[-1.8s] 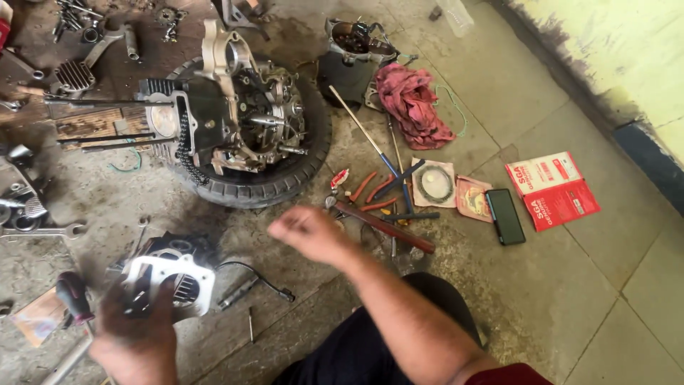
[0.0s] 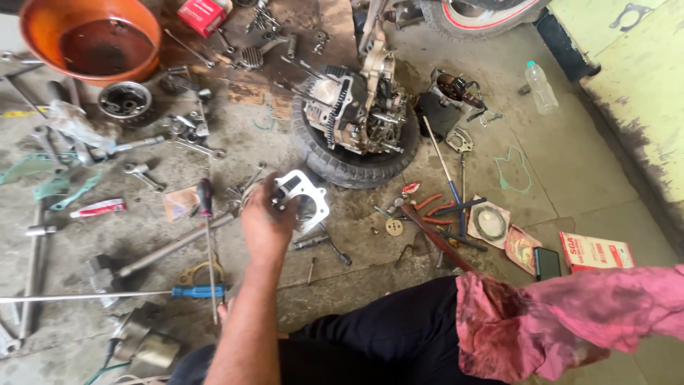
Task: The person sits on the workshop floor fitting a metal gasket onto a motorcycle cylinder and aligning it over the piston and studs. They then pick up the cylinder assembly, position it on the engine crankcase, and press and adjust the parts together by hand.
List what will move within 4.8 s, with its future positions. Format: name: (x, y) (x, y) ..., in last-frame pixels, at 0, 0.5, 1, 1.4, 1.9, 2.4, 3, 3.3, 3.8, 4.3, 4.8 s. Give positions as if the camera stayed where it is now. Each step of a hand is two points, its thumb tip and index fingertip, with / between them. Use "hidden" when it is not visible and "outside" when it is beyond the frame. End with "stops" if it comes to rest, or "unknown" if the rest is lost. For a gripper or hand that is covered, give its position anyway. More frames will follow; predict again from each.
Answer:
silver metal head gasket: (302, 200) (299, 206) (314, 231) (333, 249) (331, 239) (329, 206) (326, 186) (328, 199) (322, 189) (283, 173) (278, 168)
left hand: (295, 199)/(276, 174) (293, 205)/(280, 173) (304, 229)/(305, 192) (326, 251)/(342, 217) (324, 241)/(326, 178) (321, 212)/(271, 155) (316, 198)/(295, 175) (305, 189)/(299, 185) (340, 228)/(300, 182) (307, 189)/(256, 165) (302, 184)/(252, 162)

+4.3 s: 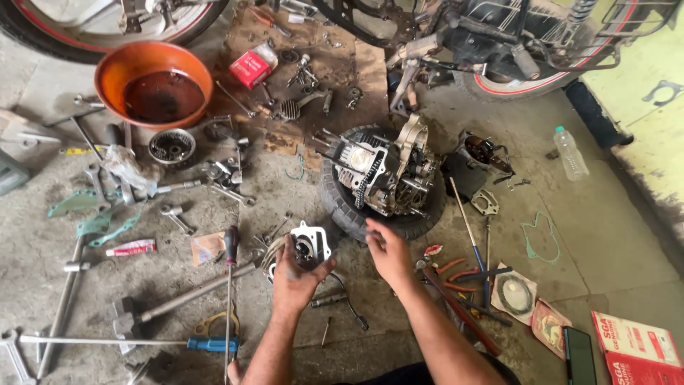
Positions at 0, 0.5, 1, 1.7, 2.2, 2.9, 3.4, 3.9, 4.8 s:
silver metal head gasket: (311, 246) (306, 241) (304, 240) (303, 240) (306, 208) (349, 164) (341, 156) (343, 158) (348, 160)
dark timing chain: (369, 180) (369, 180) (366, 181) (370, 178) (360, 190) (360, 193) (352, 193) (364, 182) hidden
left hand: (335, 264)/(284, 236) (330, 259)/(280, 232) (328, 253)/(280, 230) (326, 254)/(279, 230) (329, 233)/(279, 200) (357, 193)/(337, 187) (352, 189)/(331, 167) (356, 192)/(324, 143) (357, 189)/(323, 145)
right hand: (368, 238)/(369, 220) (352, 217)/(360, 200) (343, 215)/(362, 194) (338, 223)/(359, 198) (338, 229)/(342, 200) (337, 231)/(340, 202) (334, 231)/(337, 202) (350, 218)/(349, 186) (370, 199)/(357, 182)

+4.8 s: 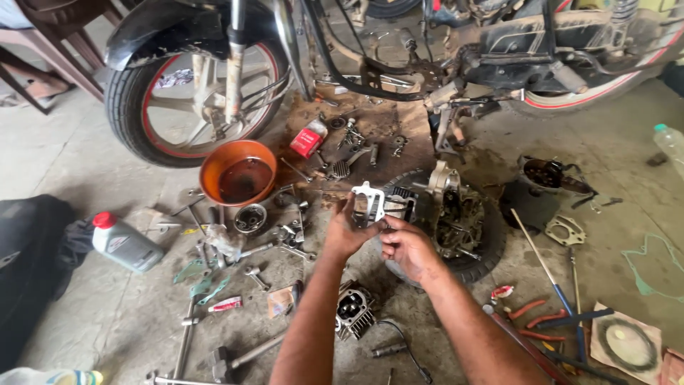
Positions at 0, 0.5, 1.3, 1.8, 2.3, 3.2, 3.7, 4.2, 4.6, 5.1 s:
silver metal head gasket: (369, 203) (366, 206) (369, 205) (372, 210) (368, 211) (385, 216) stops
dark timing chain: hidden hidden hidden (376, 211) hidden hidden hidden (372, 235) (375, 225) (373, 224)
left hand: (379, 228)/(347, 194) (380, 230)/(347, 199) (377, 217)/(339, 198) (377, 218)/(366, 217) (376, 233)/(368, 231) (377, 235)/(376, 232) (370, 235)/(373, 233) (367, 236)/(364, 231) (366, 230)/(367, 229) (367, 233)/(360, 233)
right hand: (387, 235)/(377, 221) (388, 229)/(386, 229) (387, 217)/(378, 219) (389, 212)/(385, 217) (383, 216)/(393, 215) (394, 202)/(391, 199) (394, 204)/(384, 203) (389, 208)/(388, 202) (398, 221)/(391, 203) (381, 241)/(390, 201)

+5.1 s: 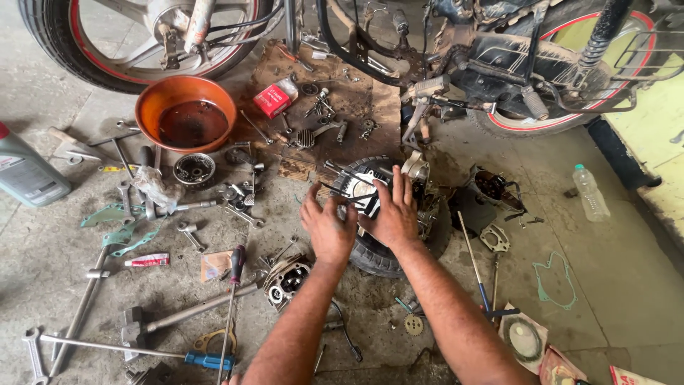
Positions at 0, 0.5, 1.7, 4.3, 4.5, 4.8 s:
finned aluminium cylinder head: (286, 281) (286, 281) (286, 281) (261, 270) (267, 260) (261, 265)
dark timing chain: (359, 199) (361, 213) (348, 215) hidden (382, 208) (382, 208)
left hand: (351, 206)/(342, 206) (345, 235)/(339, 233) (334, 231)/(333, 224) (287, 265)/(263, 260) (294, 251)/(239, 270) (277, 246)/(280, 269)
right hand: (359, 217)/(377, 179) (361, 225)/(380, 181) (397, 214)/(395, 199) unknown

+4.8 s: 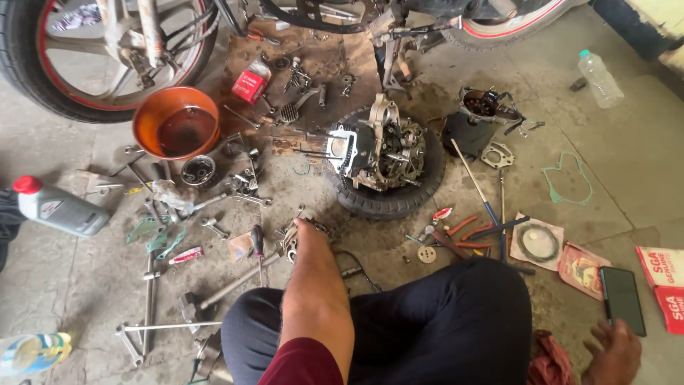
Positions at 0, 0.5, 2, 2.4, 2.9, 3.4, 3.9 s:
finned aluminium cylinder head: (299, 235) (303, 238) (346, 243) (350, 240) (339, 240) (263, 228) (234, 191)
left hand: (297, 216)/(309, 234) (304, 221)/(317, 221) (336, 244)/(326, 217) (340, 243)/(331, 211) (323, 246)/(318, 215) (236, 247)/(242, 221) (208, 207)/(212, 182)
right hand: (625, 329)/(622, 322) (539, 243)/(537, 233) (365, 231)/(348, 232) (368, 229)/(354, 218) (351, 232)/(351, 206) (395, 247)/(389, 236) (373, 275)/(381, 256)

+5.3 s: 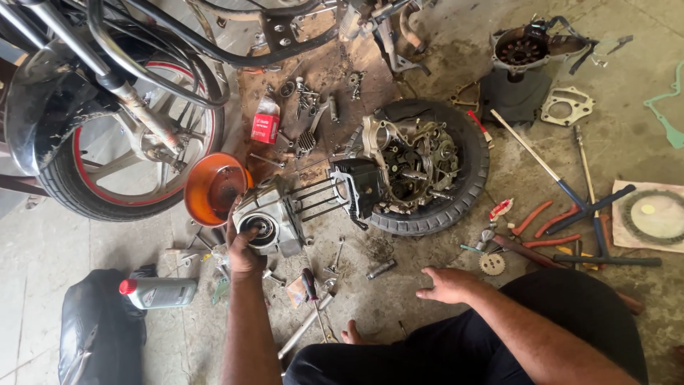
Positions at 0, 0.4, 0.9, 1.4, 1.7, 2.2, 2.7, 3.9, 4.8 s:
finned aluminium cylinder head: (267, 219) (280, 219) (309, 205) (312, 207) (317, 208) (311, 200) (311, 199) (318, 207) (324, 205)
dark timing chain: (354, 209) (354, 209) (354, 209) (354, 209) (354, 217) (342, 214) (336, 213) hidden hidden
left hand: (254, 235)/(242, 197) (268, 233)/(249, 193) (303, 220)/(278, 185) (308, 221)/(280, 189) (316, 221)/(283, 190) (313, 214)/(281, 182) (313, 214)/(279, 183) (329, 221)/(287, 190) (325, 220)/(293, 195)
right hand: (417, 296)/(425, 268) (416, 297)/(424, 268) (414, 297)/(420, 268) (380, 264)/(375, 239) (372, 258)/(370, 228) (356, 253)/(358, 215) (359, 224)/(353, 201) (344, 230)/(355, 229) (341, 257)/(338, 216)

